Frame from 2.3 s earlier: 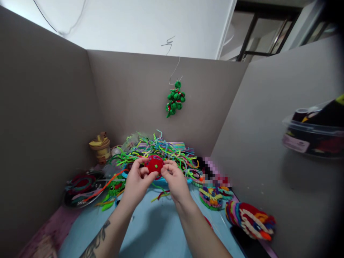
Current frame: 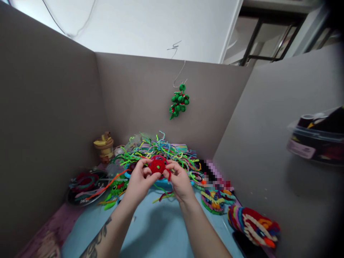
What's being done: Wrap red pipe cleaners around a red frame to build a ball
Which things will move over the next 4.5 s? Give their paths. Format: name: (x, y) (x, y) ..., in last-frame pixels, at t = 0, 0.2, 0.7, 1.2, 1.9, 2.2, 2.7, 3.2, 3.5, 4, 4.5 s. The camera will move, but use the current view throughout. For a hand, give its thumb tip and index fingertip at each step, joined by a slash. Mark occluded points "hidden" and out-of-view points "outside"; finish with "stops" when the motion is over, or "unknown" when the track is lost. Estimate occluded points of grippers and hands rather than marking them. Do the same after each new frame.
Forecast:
red woven pipe cleaner ball frame: (158, 166) (160, 166) (159, 169) (159, 176) (160, 164) (158, 161) (159, 163) (160, 166) stops
left hand: (160, 173)/(153, 164) (161, 175)/(154, 165) (160, 176)/(154, 165) (160, 184)/(156, 171) (161, 169)/(151, 165) (158, 168)/(149, 163) (156, 168)/(149, 165) (158, 170)/(151, 168) stops
right hand: (162, 172)/(165, 170) (166, 171)/(168, 173) (166, 171)/(167, 170) (165, 171)/(166, 172) (167, 166)/(166, 169) stops

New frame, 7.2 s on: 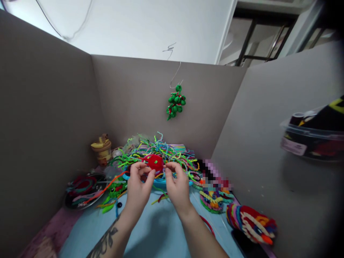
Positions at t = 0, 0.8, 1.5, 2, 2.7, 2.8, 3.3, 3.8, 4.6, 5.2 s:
left hand: (154, 172)/(146, 166) (159, 172)/(150, 167) (159, 172)/(149, 164) (160, 176)/(153, 165) (158, 174)/(156, 169) (158, 174)/(156, 168) (158, 171)/(155, 168) (155, 173)/(153, 169) (153, 171)/(153, 166) (153, 168)/(149, 162)
right hand: (167, 169)/(165, 167) (168, 170)/(166, 175) (164, 169)/(162, 170) (164, 168)/(162, 172) (162, 169)/(162, 175) (162, 169)/(161, 173) (163, 167)/(162, 173) (161, 169)/(162, 172) (164, 168)/(163, 171) (165, 168)/(163, 169)

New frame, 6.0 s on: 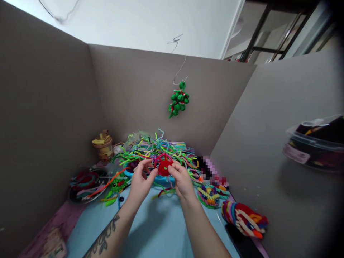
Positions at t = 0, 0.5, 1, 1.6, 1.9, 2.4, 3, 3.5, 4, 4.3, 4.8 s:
red woven pipe cleaner ball frame: (164, 165) (120, 150) (91, 150) (85, 150) (85, 150) (84, 150) (85, 149) (82, 150) (142, 157) (145, 158) (149, 156)
long red pipe cleaner: hidden hidden hidden hidden hidden hidden (120, 168) (122, 136) (161, 178) (168, 179) (162, 193)
left hand: (158, 171)/(154, 162) (119, 157)/(116, 150) (90, 154)/(79, 149) (82, 156)/(73, 150) (81, 156)/(72, 150) (81, 156)/(72, 150) (81, 157)/(73, 150) (83, 156)/(75, 150) (149, 172)/(146, 154) (154, 169)/(152, 157) (158, 176)/(156, 161)
right hand: (168, 166)/(168, 172) (179, 161)/(178, 161) (137, 161)/(132, 162) (138, 172)/(134, 174) (137, 172)/(135, 170) (138, 174)/(138, 174) (120, 172)/(121, 172) (129, 124)/(130, 126) (163, 168)/(161, 165) (165, 167)/(165, 163) (160, 171)/(161, 173)

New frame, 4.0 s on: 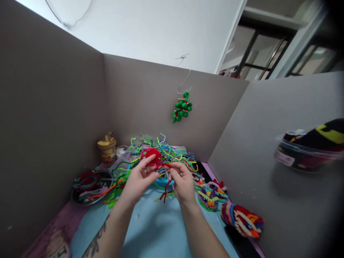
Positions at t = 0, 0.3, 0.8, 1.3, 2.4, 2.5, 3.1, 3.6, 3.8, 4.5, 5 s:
red woven pipe cleaner ball frame: (150, 158) (153, 160) (156, 157) (156, 158) (156, 159) (154, 158) (154, 160) (156, 163) (158, 165) (165, 167) (167, 167)
long red pipe cleaner: (169, 178) (174, 179) (170, 193) (170, 190) (171, 191) (170, 191) (169, 190) (170, 190) (171, 190) (175, 183) (172, 185)
scissors with red and yellow handles: hidden hidden hidden hidden hidden hidden (193, 215) (195, 215) (199, 217) (188, 200) (187, 203)
left hand: (158, 172)/(154, 155) (162, 170)/(158, 159) (165, 176)/(163, 162) (164, 173)/(162, 161) (160, 173)/(163, 164) (161, 172)/(162, 162) (160, 172)/(163, 163) (164, 175)/(164, 166) (165, 176)/(166, 167) (172, 181)/(173, 170) (174, 184)/(175, 170)
right hand: (169, 169)/(168, 166) (172, 168)/(171, 164) (167, 172)/(167, 174) (166, 172)/(163, 172) (168, 170)/(166, 173) (168, 170)/(165, 173) (201, 227)/(200, 222) (191, 222)/(197, 221) (191, 224)/(195, 220) (183, 211)/(188, 201) (181, 208)/(183, 204)

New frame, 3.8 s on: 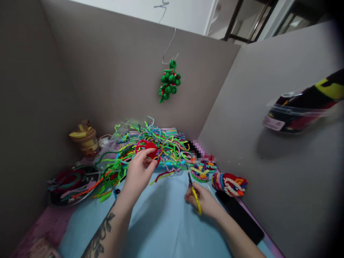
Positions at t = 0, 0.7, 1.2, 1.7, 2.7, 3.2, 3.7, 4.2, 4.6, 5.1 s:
red woven pipe cleaner ball frame: (146, 150) (155, 151) (157, 150) (154, 151) (142, 145) (147, 147) (151, 147) (161, 151) stops
long red pipe cleaner: (164, 173) (167, 165) (165, 168) (166, 165) (159, 177) (159, 179) (161, 172) (164, 173) stops
scissors with red and yellow handles: (193, 191) (182, 179) (181, 182) (187, 180) (201, 181) stops
left hand: (156, 161)/(156, 151) (164, 164)/(164, 153) (166, 167)/(166, 152) (164, 166)/(163, 151) (155, 157)/(145, 143) (157, 158)/(149, 145) (154, 154)/(148, 145) (160, 155)/(154, 149) (161, 155)/(155, 149) (156, 157)/(154, 148)
right hand: (187, 199)/(190, 195) (178, 190)/(182, 180) (175, 188)/(178, 183) (184, 184)/(183, 188) (161, 157)/(156, 158) (162, 157)/(158, 160) (164, 156)/(162, 160) (167, 153)/(164, 154) stops

